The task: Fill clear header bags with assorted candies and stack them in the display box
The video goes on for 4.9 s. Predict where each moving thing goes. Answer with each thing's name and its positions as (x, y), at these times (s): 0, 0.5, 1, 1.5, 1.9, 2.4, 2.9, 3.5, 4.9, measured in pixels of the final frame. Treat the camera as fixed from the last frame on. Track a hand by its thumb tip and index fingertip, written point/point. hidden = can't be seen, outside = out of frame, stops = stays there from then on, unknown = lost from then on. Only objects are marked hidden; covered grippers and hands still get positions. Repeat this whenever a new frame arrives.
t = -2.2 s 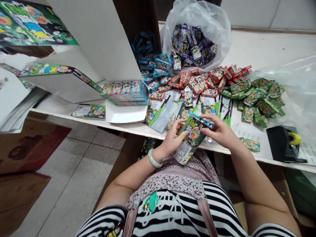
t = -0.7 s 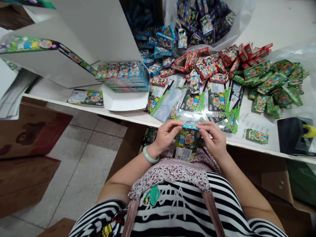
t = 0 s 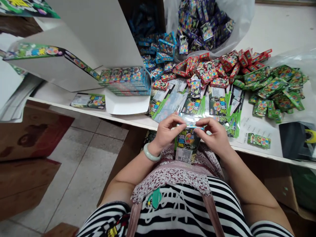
candy-filled printed header bag: (187, 143) (183, 144) (181, 146) (180, 145) (182, 144) (183, 143) (183, 146) (183, 144) (195, 141)
left hand: (187, 127)/(184, 126) (184, 125)/(180, 127) (181, 128)/(180, 129) (181, 128)/(182, 129) (182, 131)/(186, 129) (189, 133)/(186, 131) (188, 131)/(184, 130) (179, 127)/(177, 126) (187, 125)/(183, 122)
right hand: (195, 129)/(197, 128) (191, 128)/(193, 130) (189, 130)/(192, 134) (188, 125)/(191, 129) (191, 123)/(194, 126) (190, 123)/(193, 126) (194, 133)/(192, 129) (195, 133)/(193, 130) (253, 116)/(251, 113)

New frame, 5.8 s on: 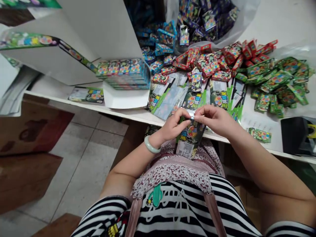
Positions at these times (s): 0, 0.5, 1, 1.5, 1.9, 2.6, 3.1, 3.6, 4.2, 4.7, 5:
candy-filled printed header bag: (190, 136) (183, 136) (185, 139) (93, 34) (121, 64) (147, 63) stops
white sticker sheet: (258, 125) (258, 125) (258, 125) (258, 125) (258, 125) (258, 128) (280, 119) (276, 117) (258, 126) (259, 126) (260, 127)
left hand: (191, 122)/(189, 120) (192, 122)/(187, 118) (191, 123)/(185, 116) (92, 56)/(83, 39) (131, 79)/(132, 67) (246, 118)/(249, 115) (262, 111)/(264, 106) (264, 105)/(268, 96) (256, 111)/(250, 107) (253, 113)/(248, 108) (254, 112)/(248, 109)
right hand: (190, 118)/(196, 120) (188, 117)/(196, 118) (187, 121)/(189, 116) (211, 109)/(210, 108) (221, 127)/(217, 126) (270, 129)/(274, 123) (302, 126)/(294, 123) (292, 121)/(294, 115) (279, 124)/(276, 124) stops

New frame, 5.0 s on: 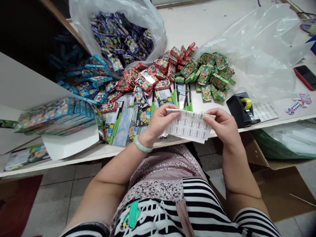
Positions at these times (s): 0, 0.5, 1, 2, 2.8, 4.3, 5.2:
white sticker sheet: (190, 125) (191, 125) (190, 126) (190, 130) (196, 116) (214, 115) (214, 115)
green candy pack: hidden hidden hidden hidden (232, 111) (213, 124) (213, 124)
printed clear header bag: hidden hidden hidden hidden (166, 101) (167, 105) (134, 160)
left hand: (181, 114)/(178, 112) (178, 110)/(175, 112) (179, 110)/(175, 115) (186, 118)/(180, 116) (189, 107)/(185, 105) (166, 134)/(168, 121) (143, 144)/(150, 140)
right hand: (201, 117)/(205, 118) (203, 116)/(209, 119) (204, 117)/(209, 119) (196, 120)/(200, 120) (228, 118)/(233, 108) (169, 106)/(176, 98) (152, 133)/(158, 127)

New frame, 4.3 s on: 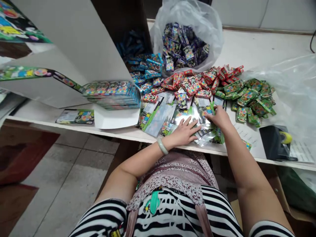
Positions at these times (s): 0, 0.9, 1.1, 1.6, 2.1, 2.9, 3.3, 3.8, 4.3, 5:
printed clear header bag: (206, 113) (187, 153) (180, 156) (172, 142) (184, 116) (189, 129) (187, 124) (181, 126) (185, 128) (200, 132)
left hand: (197, 138)/(201, 128) (184, 140)/(189, 139) (177, 143)/(184, 139) (173, 133)/(179, 125) (181, 126)/(183, 123) (183, 117)/(185, 116) (186, 116)/(186, 115) (183, 116)/(182, 120) (186, 121)/(186, 120) (188, 118)/(186, 116)
right hand: (204, 114)/(211, 109) (201, 134)/(204, 131) (191, 150)/(194, 145) (195, 130)/(196, 120) (190, 122)/(195, 124) (198, 122)/(198, 120) (197, 119)/(199, 118) (193, 120)/(195, 122) (197, 124)/(196, 123) (258, 140)/(255, 138)

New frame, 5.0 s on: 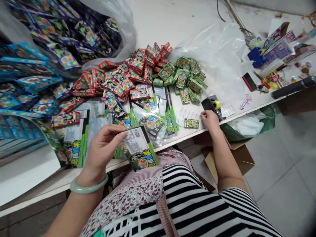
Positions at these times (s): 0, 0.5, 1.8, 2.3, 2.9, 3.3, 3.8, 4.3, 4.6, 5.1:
printed clear header bag: (139, 149) (138, 149) (137, 154) (128, 127) (130, 129) (135, 129) (122, 130) (130, 135) (129, 137) (123, 134)
green candy pack: hidden hidden hidden (183, 79) (173, 94) (158, 109) (158, 106) (151, 127) (151, 130) (145, 129)
left hand: (126, 132)/(123, 131) (127, 132)/(124, 131) (131, 138)/(131, 131) (102, 127)/(94, 122) (123, 137)/(110, 121) (135, 140)/(131, 116) (128, 145)/(115, 119) (131, 150)/(121, 122) (128, 152)/(123, 124) (129, 150)/(119, 124)
right hand: (202, 115)/(201, 114) (203, 120)/(203, 121) (133, 130)/(133, 132) (182, 82)/(186, 70) (174, 87)/(175, 87) (159, 101)/(160, 100) (152, 120)/(148, 97) (155, 139)/(138, 124) (154, 142)/(143, 131) (141, 140)/(132, 126)

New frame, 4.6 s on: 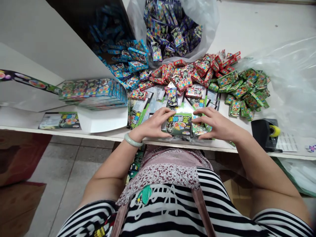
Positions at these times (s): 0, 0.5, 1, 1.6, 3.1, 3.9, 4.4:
printed clear header bag: (177, 124) (174, 120) (170, 118) (167, 116) (170, 122) (160, 118) (167, 121)
red candy pack: (196, 92) (196, 92) (193, 94) (199, 106) hidden hidden hidden
purple candy pack: (172, 97) (172, 97) (172, 97) (172, 97) (172, 97) (180, 110) (187, 118)
left hand: (171, 136)/(178, 112) (172, 134)/(174, 110) (170, 131)/(167, 106) (168, 131)/(165, 107) (169, 136)/(166, 111) (160, 134)/(154, 108) (165, 136)/(162, 110)
right hand: (198, 138)/(192, 124) (188, 130)/(185, 116) (193, 98)/(197, 89) (200, 113)/(202, 103) (185, 114)/(180, 106) (184, 122)/(180, 114) (183, 129)/(176, 112)

